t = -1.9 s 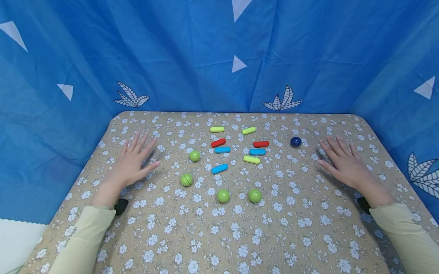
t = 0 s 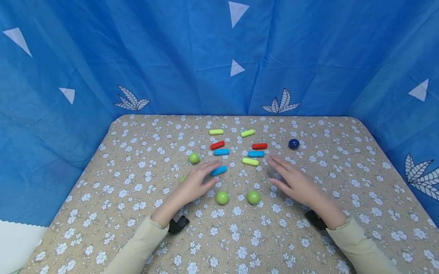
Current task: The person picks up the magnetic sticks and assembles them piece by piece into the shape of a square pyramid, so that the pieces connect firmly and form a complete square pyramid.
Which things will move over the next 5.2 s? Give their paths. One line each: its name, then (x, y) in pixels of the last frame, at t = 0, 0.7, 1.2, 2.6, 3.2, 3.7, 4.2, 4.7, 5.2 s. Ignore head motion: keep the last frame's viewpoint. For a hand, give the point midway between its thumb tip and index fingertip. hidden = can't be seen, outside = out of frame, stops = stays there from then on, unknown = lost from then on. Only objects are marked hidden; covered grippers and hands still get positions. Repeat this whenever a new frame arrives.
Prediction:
blue magnetic stick: (219, 171) (219, 171) (219, 172) (221, 173) (223, 175) (224, 176) (231, 176) stops
green magnetic ball: (253, 197) (253, 197) (253, 199) (247, 177) (237, 177) (239, 177) (245, 175) stops
green magnetic ball: (222, 197) (222, 197) (222, 197) (222, 197) (222, 197) (222, 197) (222, 197) (223, 197) (218, 186)
left hand: (220, 172) (222, 173) (221, 174) (223, 175) (226, 177) (226, 178) (224, 178) (226, 194) (221, 188)
right hand: (269, 171) (248, 197) (248, 202) (244, 175) (234, 176) (237, 177) (242, 174) (245, 174) (246, 174)

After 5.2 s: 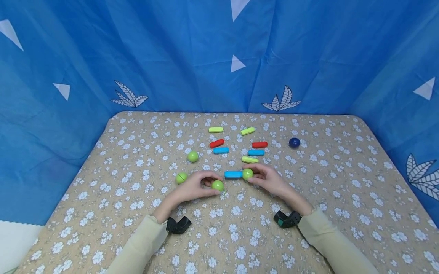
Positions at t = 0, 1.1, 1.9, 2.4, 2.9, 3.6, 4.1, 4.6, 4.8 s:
blue magnetic stick: (233, 175) (233, 173) (235, 175) (235, 181) (233, 182) (233, 183) (235, 187) stops
green magnetic ball: (248, 174) (247, 174) (249, 181) (238, 196) (234, 198) (235, 198) (236, 203) stops
green magnetic ball: (217, 186) (218, 172) (222, 169) (231, 167) (232, 168) (233, 169) (234, 173) stops
left hand: (220, 188) (218, 171) (222, 168) (230, 167) (231, 168) (229, 169) (224, 152) (223, 154) (223, 156)
right hand: (246, 174) (246, 173) (248, 180) (241, 195) (237, 196) (233, 167) (234, 171) stops

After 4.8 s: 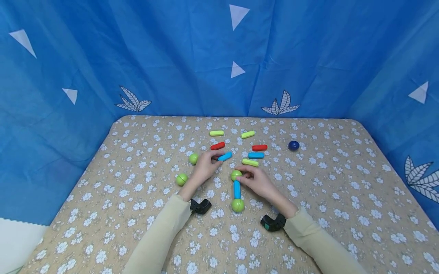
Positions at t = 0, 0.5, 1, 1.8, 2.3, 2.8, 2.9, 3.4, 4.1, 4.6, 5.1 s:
blue magnetic stick: (225, 157) (221, 168) (221, 172) (225, 174) stops
green magnetic ball: (182, 180) (182, 180) (182, 180) (182, 180) (182, 179) (182, 179) (182, 179) (191, 175) (209, 174) stops
left hand: (223, 158) (219, 169) (216, 171) (221, 174) (213, 172) (188, 179) (187, 181) (191, 176) (210, 175) stops

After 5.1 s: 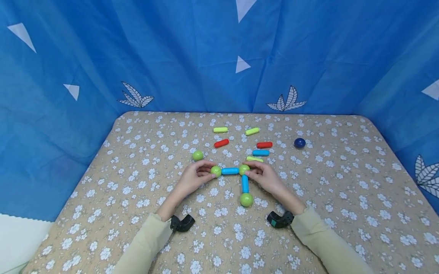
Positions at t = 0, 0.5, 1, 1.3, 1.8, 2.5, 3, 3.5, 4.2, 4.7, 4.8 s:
blue magnetic stick: (245, 184) (245, 184) (245, 184) (245, 184) (242, 182) (228, 194) (221, 196) stops
blue magnetic stick: (230, 171) (230, 171) (231, 170) (231, 169) (230, 168) (229, 175) (233, 180) (237, 181) stops
green magnetic ball: (246, 199) (245, 199) (245, 199) (245, 199) (240, 197) (215, 204) (206, 195) (209, 192) (208, 195) stops
green magnetic ball: (244, 170) (244, 170) (244, 170) (244, 169) (244, 169) (239, 185) (236, 196) (238, 196) stops
green magnetic ball: (216, 171) (216, 170) (216, 169) (216, 168) (217, 165) (219, 165) (230, 168) (236, 168) stops
left hand: (215, 172) (214, 171) (214, 169) (213, 169) (239, 196) (217, 207) (207, 199) (209, 195) (210, 198) (210, 183) (213, 169)
right hand: (244, 168) (244, 168) (244, 168) (243, 168) (244, 167) (241, 183) (240, 193) (241, 166) stops

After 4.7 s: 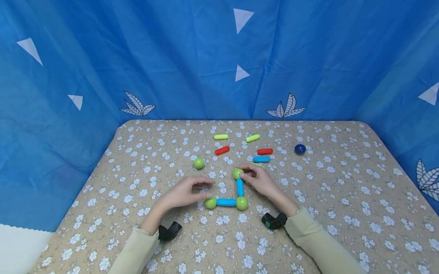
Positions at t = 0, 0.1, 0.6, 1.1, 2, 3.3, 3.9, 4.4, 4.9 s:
red magnetic stick: (222, 150) (222, 150) (222, 151) (222, 150) (221, 162) (224, 175) stops
left hand: (212, 190) (214, 175) (222, 150) (219, 154) (217, 165) (220, 176) (198, 161) (200, 166) (207, 171)

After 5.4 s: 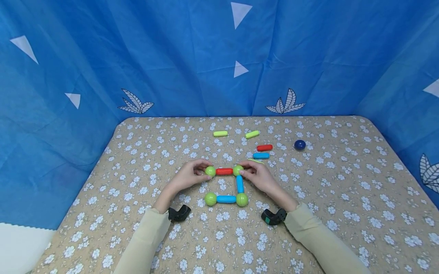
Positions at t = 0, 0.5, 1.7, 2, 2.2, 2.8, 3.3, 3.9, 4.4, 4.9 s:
yellow-green magnetic stick: (220, 133) (220, 133) (221, 133) (220, 135) (216, 138) (203, 175) (204, 181) (208, 182) stops
left hand: (210, 173) (210, 171) (223, 132) (219, 137) (214, 141) (201, 176) (204, 182) (207, 184) (210, 185) (208, 174)

